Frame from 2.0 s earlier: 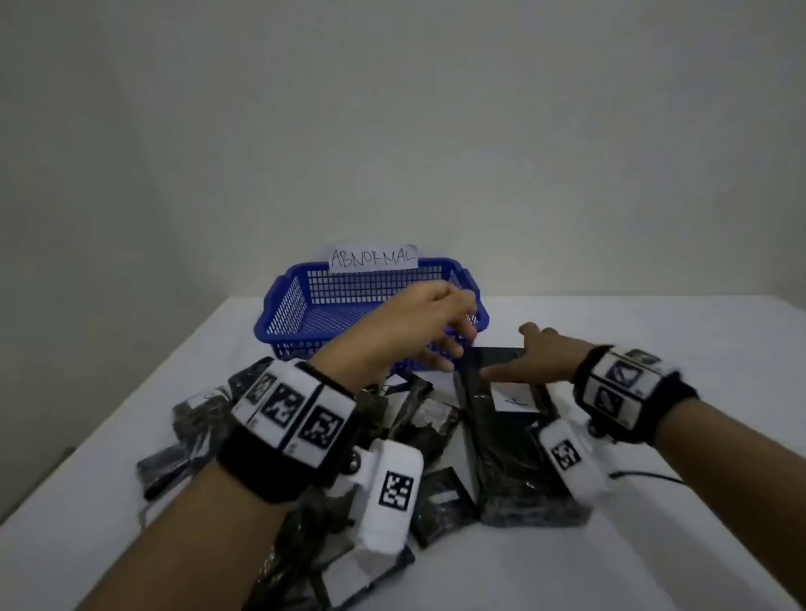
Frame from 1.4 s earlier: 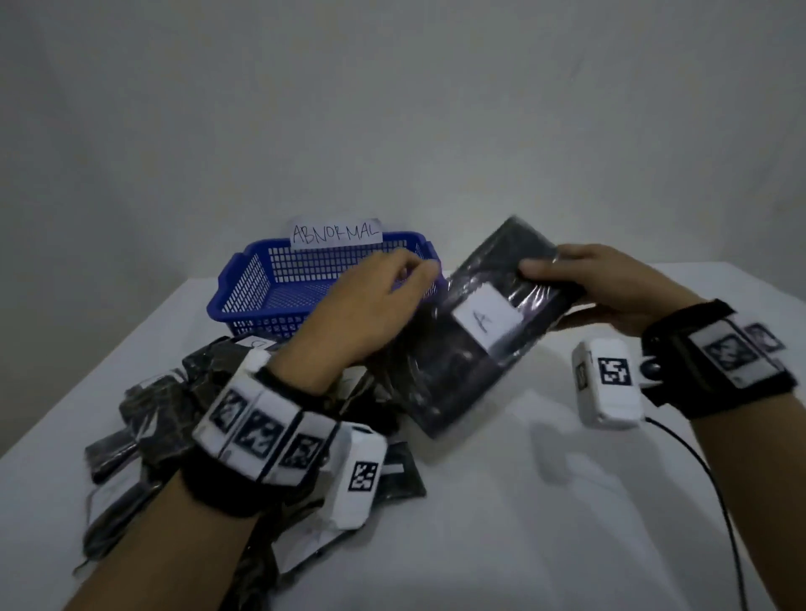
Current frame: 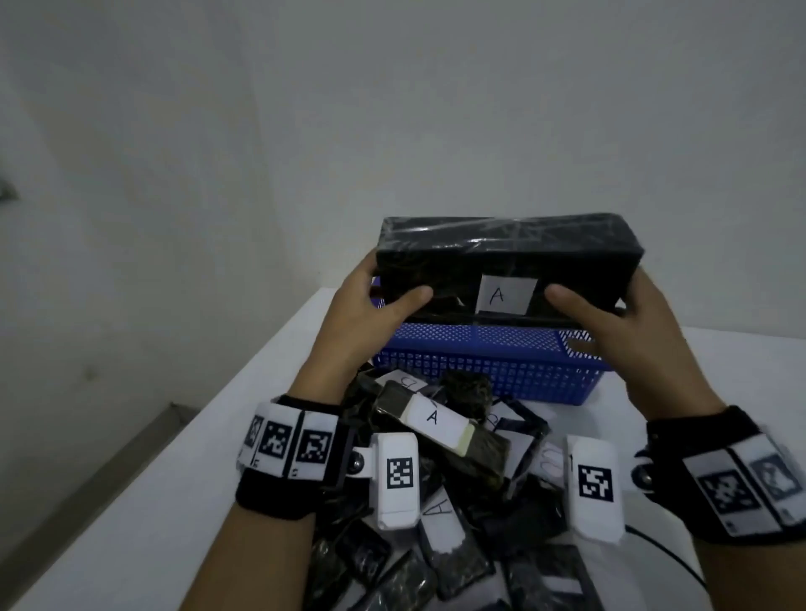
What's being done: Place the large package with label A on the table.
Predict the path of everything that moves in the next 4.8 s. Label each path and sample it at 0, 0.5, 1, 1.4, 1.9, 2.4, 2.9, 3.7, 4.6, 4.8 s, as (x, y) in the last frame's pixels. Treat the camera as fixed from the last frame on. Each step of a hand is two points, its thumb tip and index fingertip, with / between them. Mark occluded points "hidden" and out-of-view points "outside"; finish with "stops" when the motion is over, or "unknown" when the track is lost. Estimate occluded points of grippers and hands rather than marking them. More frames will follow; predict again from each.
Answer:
large black package labeled A: (508, 270) (519, 267) (473, 273) (484, 259) (486, 270) (498, 269) (498, 271) (494, 289) (500, 260) (516, 275)
left hand: (427, 284)/(410, 252) (408, 230)/(420, 236) (400, 263)/(387, 235) (400, 249)/(384, 222) (426, 257)/(405, 237) (427, 246)/(410, 234) (407, 250)/(403, 228) (417, 241)/(410, 237) (466, 254)/(461, 201) (441, 229)/(492, 222)
right hand: (559, 284)/(578, 239) (585, 264)/(604, 251) (555, 261)/(544, 272) (563, 274)/(569, 234) (557, 268)/(553, 248) (569, 263)/(580, 249) (603, 249)/(562, 249) (578, 251)/(567, 253) (494, 297)/(565, 186) (499, 309)/(538, 222)

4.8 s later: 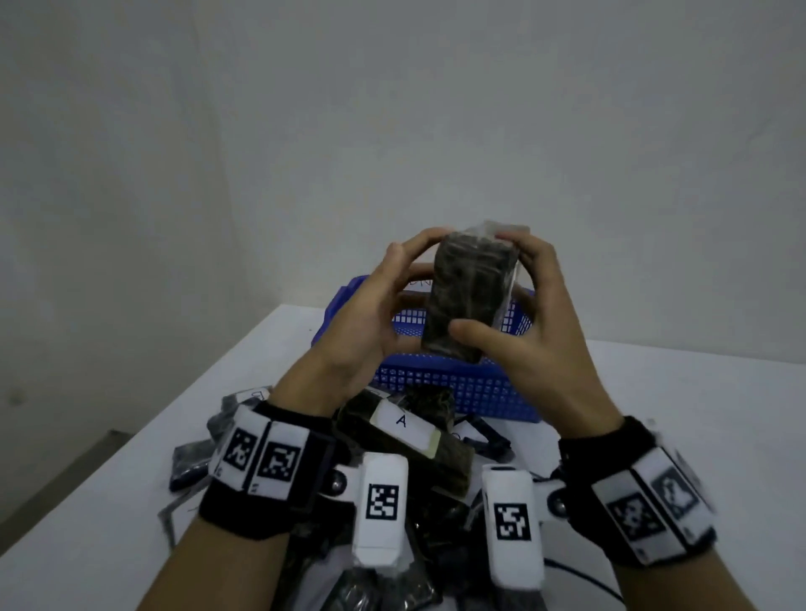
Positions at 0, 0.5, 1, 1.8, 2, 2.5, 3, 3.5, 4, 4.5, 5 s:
large black package labeled A: (472, 291) (493, 244) (455, 265) (479, 245) (499, 262) (476, 241) (489, 240) (651, 225) (712, 290) (670, 338) (618, 351)
left hand: (394, 241)/(446, 236) (446, 303)/(445, 256) (329, 189)/(378, 169) (348, 218)/(343, 199) (360, 222)/(399, 250) (392, 258)/(365, 241) (404, 274)/(376, 226) (588, 196)/(550, 195) (699, 234)/(664, 257) (645, 340)/(646, 311) (602, 338)/(595, 325)
right hand: (453, 324)/(492, 237) (498, 271)/(513, 233) (488, 366)/(519, 231) (523, 281)/(606, 213) (525, 274)/(618, 212) (581, 224)/(617, 156) (650, 207)/(623, 209) outside/(779, 218) outside (754, 350)/(765, 328) (666, 361)/(687, 341)

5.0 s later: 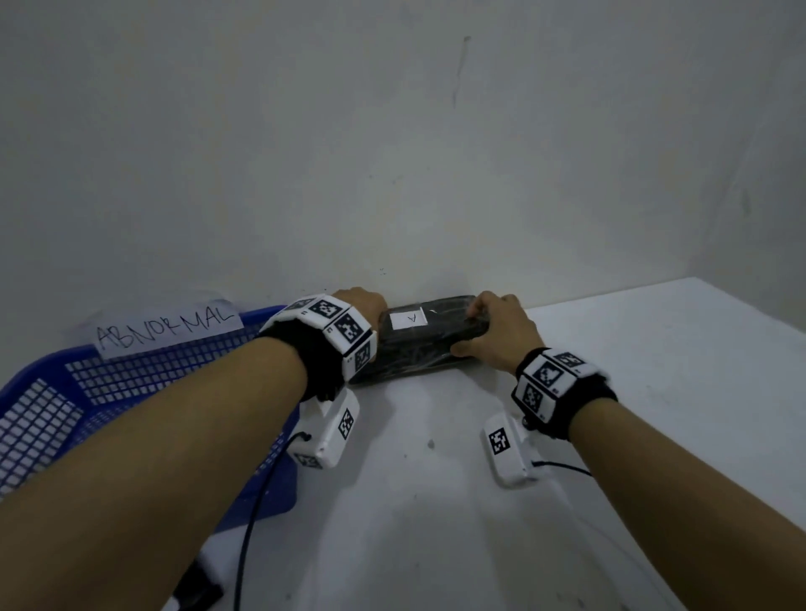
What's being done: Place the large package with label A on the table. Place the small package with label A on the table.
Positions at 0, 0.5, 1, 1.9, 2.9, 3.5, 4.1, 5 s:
large black package labeled A: (426, 336) (414, 341) (417, 351) stops
small olive package labeled A: outside outside outside (22, 467) (69, 390) (77, 385) (114, 403) (106, 403)
left hand: (374, 351)/(371, 332) (388, 300)/(374, 298) outside outside outside outside outside outside
right hand: (451, 352)/(470, 320) (437, 323)/(449, 300) (75, 415)/(115, 408) outside outside outside outside outside/(15, 431)

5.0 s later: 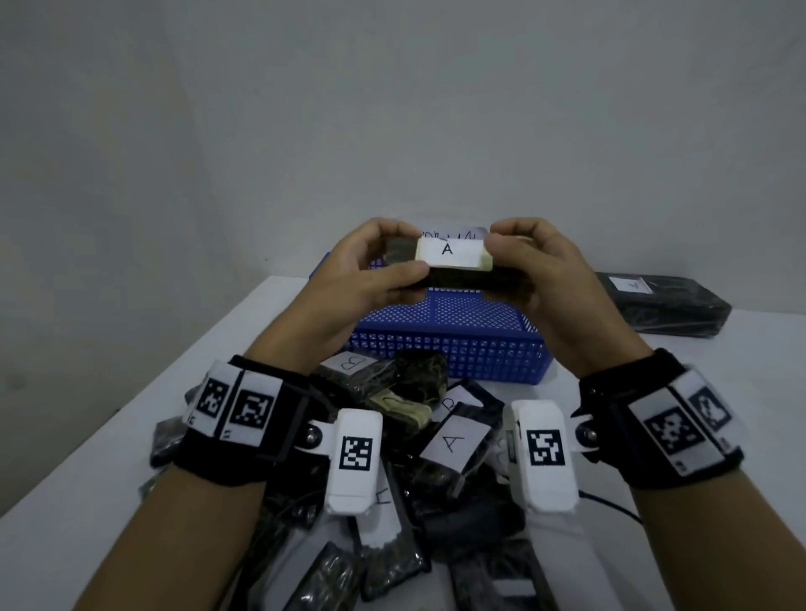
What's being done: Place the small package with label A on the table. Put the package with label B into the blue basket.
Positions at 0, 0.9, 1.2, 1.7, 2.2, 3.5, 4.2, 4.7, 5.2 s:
small olive package labeled A: (453, 261) (464, 264) (454, 264) (459, 270) (421, 267) (470, 233) (683, 287) (606, 352) (602, 353)
left hand: (421, 268)/(421, 242) (420, 248)/(440, 255) (425, 253)/(453, 259) (440, 303)/(444, 265) (431, 277)/(430, 240) (448, 183)/(458, 169) (654, 241)/(646, 250) (616, 275)/(613, 284) (529, 229)/(529, 244)
right hand: (483, 242)/(488, 235) (424, 292)/(510, 191) (429, 287)/(480, 211) (456, 256)/(462, 232) (443, 281)/(436, 224) (496, 326)/(483, 168) (674, 324)/(673, 277) (607, 380)/(594, 337) (558, 315)/(556, 282)

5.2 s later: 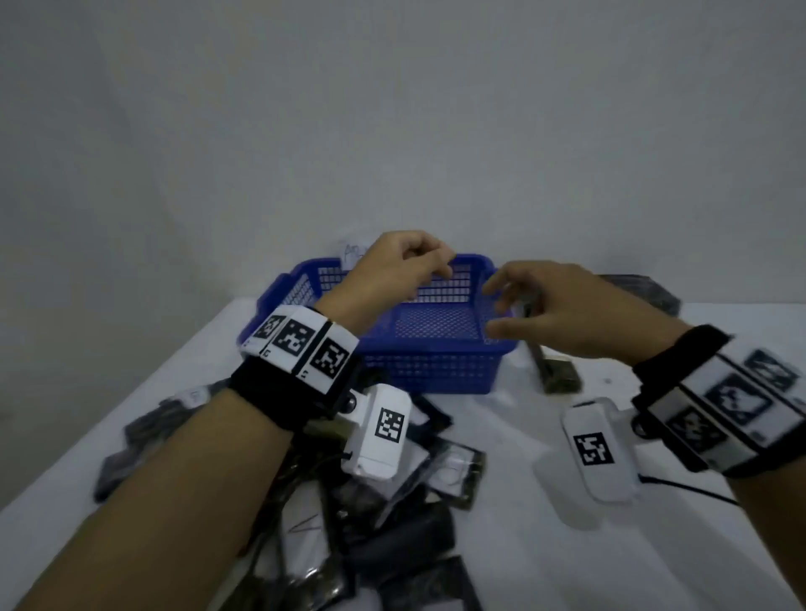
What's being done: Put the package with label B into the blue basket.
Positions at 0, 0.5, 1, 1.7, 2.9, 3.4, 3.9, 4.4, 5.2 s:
small black package labeled B: hidden (232, 440) (224, 447) (246, 349) (321, 278) (307, 279) (322, 267) (333, 280) (329, 278)
left hand: (450, 244)/(453, 258) (184, 303)/(194, 313) (190, 351)/(193, 362) (218, 359)/(220, 345) (286, 275)/(276, 255) (281, 276)/(270, 252) (257, 240)/(258, 223) (294, 291)/(288, 260) (286, 271)/(304, 274)
right hand: (479, 328)/(480, 295) (217, 466)/(229, 409) (215, 489)/(213, 451) (288, 293)/(260, 329) (335, 276)/(344, 259) (321, 255)/(328, 256) (339, 258)/(336, 253) (345, 265)/(356, 266) (347, 266)/(355, 250)

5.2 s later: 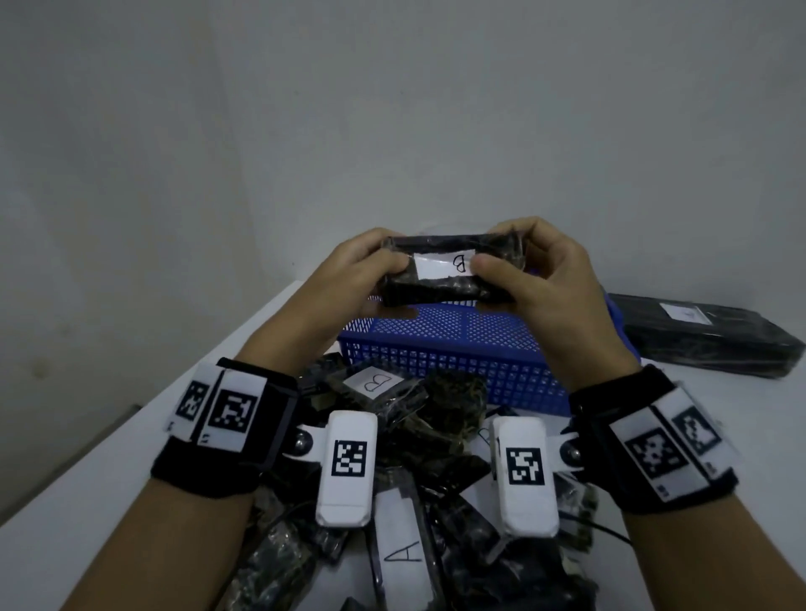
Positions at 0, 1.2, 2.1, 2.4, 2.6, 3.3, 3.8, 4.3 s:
small black package labeled B: (451, 267) (484, 269) (446, 270) (467, 268) (491, 260) (436, 245) (442, 256) (507, 258)
left hand: (403, 254)/(417, 261) (451, 295)/(447, 283) (432, 281)/(425, 262) (426, 291)/(442, 265) (441, 284)/(450, 272) (426, 257)/(433, 219) (457, 293)/(447, 217) (456, 290)/(461, 250)
right hand: (477, 256)/(489, 240) (479, 263)/(502, 221) (481, 233)/(471, 226) (489, 249)/(527, 220) (486, 254)/(566, 193) (460, 256)/(463, 194) (465, 230)/(458, 233) (503, 245)/(538, 209)

